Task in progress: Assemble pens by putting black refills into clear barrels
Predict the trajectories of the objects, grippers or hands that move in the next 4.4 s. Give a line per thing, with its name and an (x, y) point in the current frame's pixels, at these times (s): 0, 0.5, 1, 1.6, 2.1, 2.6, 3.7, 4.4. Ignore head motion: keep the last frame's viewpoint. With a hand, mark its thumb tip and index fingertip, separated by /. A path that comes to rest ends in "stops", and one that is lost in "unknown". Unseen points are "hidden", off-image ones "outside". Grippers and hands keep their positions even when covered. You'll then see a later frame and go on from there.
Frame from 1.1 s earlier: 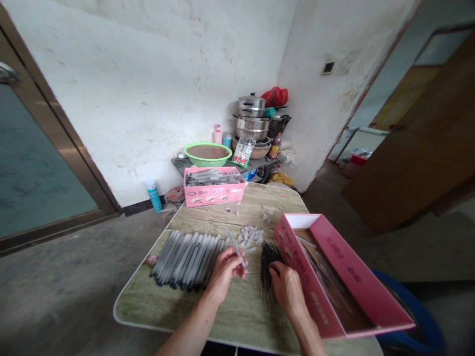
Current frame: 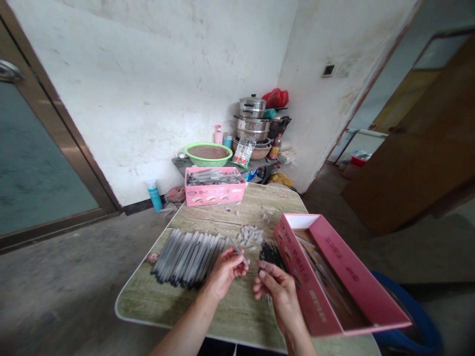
clear pen barrel: (239, 251) (238, 253) (239, 255) (242, 258) (242, 258) (242, 259) (248, 265) (270, 263)
left hand: (243, 257)/(243, 253) (244, 259)/(243, 255) (246, 261)/(244, 256) (250, 264)/(247, 260) (249, 264)/(246, 259) (249, 264)/(247, 260) (257, 276)/(256, 273) (261, 251)/(260, 254)
right hand: (262, 270)/(258, 267) (256, 269)/(256, 267) (255, 268)/(255, 268) (260, 264)/(254, 280) (262, 264)/(254, 278) (257, 268)/(254, 278) (260, 282)/(254, 296) (278, 280)/(266, 288)

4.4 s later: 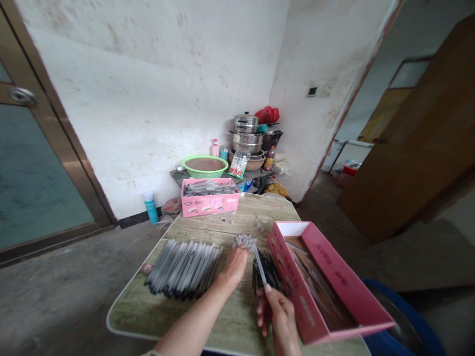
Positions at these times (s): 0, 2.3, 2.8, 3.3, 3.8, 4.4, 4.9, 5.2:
clear pen barrel: (260, 268) (248, 272) (219, 268) (221, 282) (221, 282) hidden hidden hidden
black pen refill: hidden hidden hidden (254, 277) (251, 275) (245, 271) (242, 277) (243, 277)
left hand: (254, 258)/(253, 262) (232, 246)/(231, 238) (220, 241)/(220, 235) (230, 246)/(230, 240) (230, 250)/(230, 243) (247, 264)/(248, 269) (243, 261)/(242, 267) (244, 262)/(243, 268)
right hand: (269, 285)/(258, 295) (255, 290)/(257, 316) (219, 287)/(220, 296) (256, 300)/(259, 302) (262, 296)/(258, 298) (258, 293)/(255, 299) (322, 282)/(317, 279) (320, 295)/(314, 292)

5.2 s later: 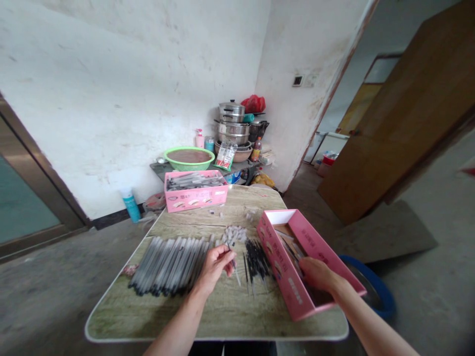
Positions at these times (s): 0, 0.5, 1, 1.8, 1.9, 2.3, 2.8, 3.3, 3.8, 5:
clear pen barrel: hidden (296, 235) (256, 234) (247, 245) (244, 248) (238, 270) (218, 251) (226, 254) (227, 254) (231, 254)
black pen refill: (235, 268) (235, 271) (233, 285) (233, 284) (233, 281) hidden hidden hidden hidden hidden
left hand: (235, 253)/(234, 259) (237, 255)/(239, 259) (240, 268)/(240, 276) (241, 266)/(241, 250) (240, 265)/(240, 244) (232, 249)/(241, 254) (222, 241)/(224, 248) (219, 240)/(219, 244) stops
right hand: (306, 275)/(300, 273) (296, 249)/(298, 257) (252, 241)/(253, 249) (244, 251)/(245, 257) (241, 254)/(242, 261) (239, 260)/(239, 270) (235, 263)/(233, 276) (239, 248)/(234, 251) (236, 249)/(234, 249) (245, 263)/(248, 265)

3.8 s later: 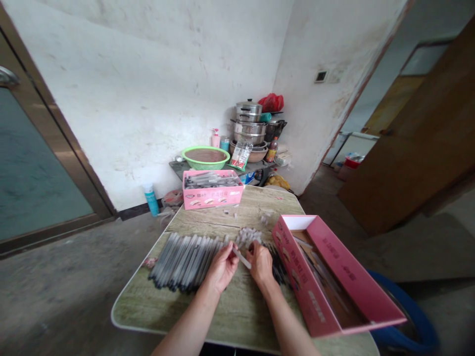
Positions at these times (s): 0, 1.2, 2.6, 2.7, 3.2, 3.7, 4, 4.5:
clear pen barrel: (242, 257) (247, 258) (248, 260) (248, 260) (250, 260) (249, 260) (250, 262) (247, 266)
left hand: (234, 242)/(234, 246) (235, 244)/(236, 248) (236, 245)/(237, 249) (236, 245)/(237, 250) (237, 246)/(238, 250) (237, 245)/(238, 250) (237, 245)/(238, 251) (241, 249)/(242, 255)
right hand: (250, 252)/(249, 252) (261, 269)/(265, 271) (264, 269)/(262, 276) (264, 269)/(263, 285) (267, 267)/(265, 288) (267, 269)/(265, 289) (268, 267)/(265, 293) (256, 277)/(258, 299)

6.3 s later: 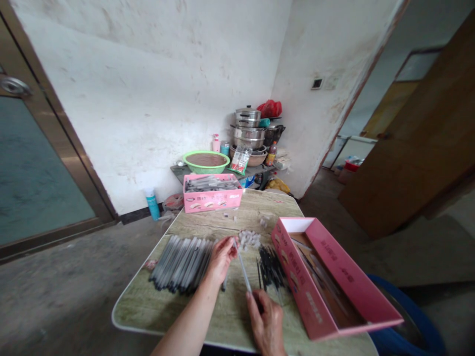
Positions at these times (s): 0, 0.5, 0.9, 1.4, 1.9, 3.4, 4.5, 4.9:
clear pen barrel: (244, 271) (244, 272) (247, 269) (250, 270) (232, 266) hidden hidden hidden
black pen refill: hidden hidden hidden hidden hidden (265, 272) (250, 262) (250, 265)
left hand: (234, 240)/(236, 239) (237, 242)/(239, 243) (240, 245)/(242, 243) (245, 245)/(245, 244) (234, 237)/(234, 229) (255, 264)/(259, 265) (252, 257)/(251, 261) (251, 257)/(252, 262)
right hand: (250, 295)/(248, 306) (249, 293)/(248, 304) (252, 291)/(250, 296) (258, 291)/(254, 303) (257, 289)/(255, 305) (278, 277)/(278, 278) (329, 282)/(321, 277) unknown

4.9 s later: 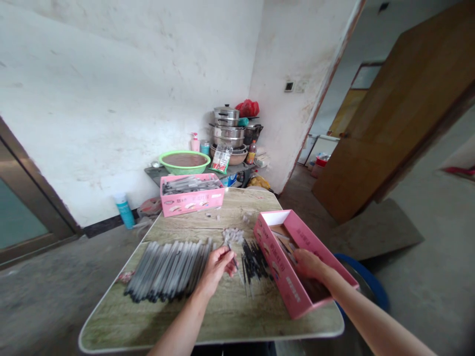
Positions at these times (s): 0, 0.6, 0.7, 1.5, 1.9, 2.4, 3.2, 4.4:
clear pen barrel: hidden (255, 234) (255, 232) (239, 253) (228, 249) (228, 257) (226, 251) (223, 250)
black pen refill: (234, 261) (226, 278) (225, 279) (225, 281) (227, 274) hidden hidden hidden
left hand: (234, 253)/(235, 258) (233, 258)/(235, 265) (234, 261)/(236, 269) (234, 257)/(240, 264) (230, 251)/(234, 257) (231, 253)/(232, 257) (229, 252)/(230, 252) (229, 251)/(228, 250)

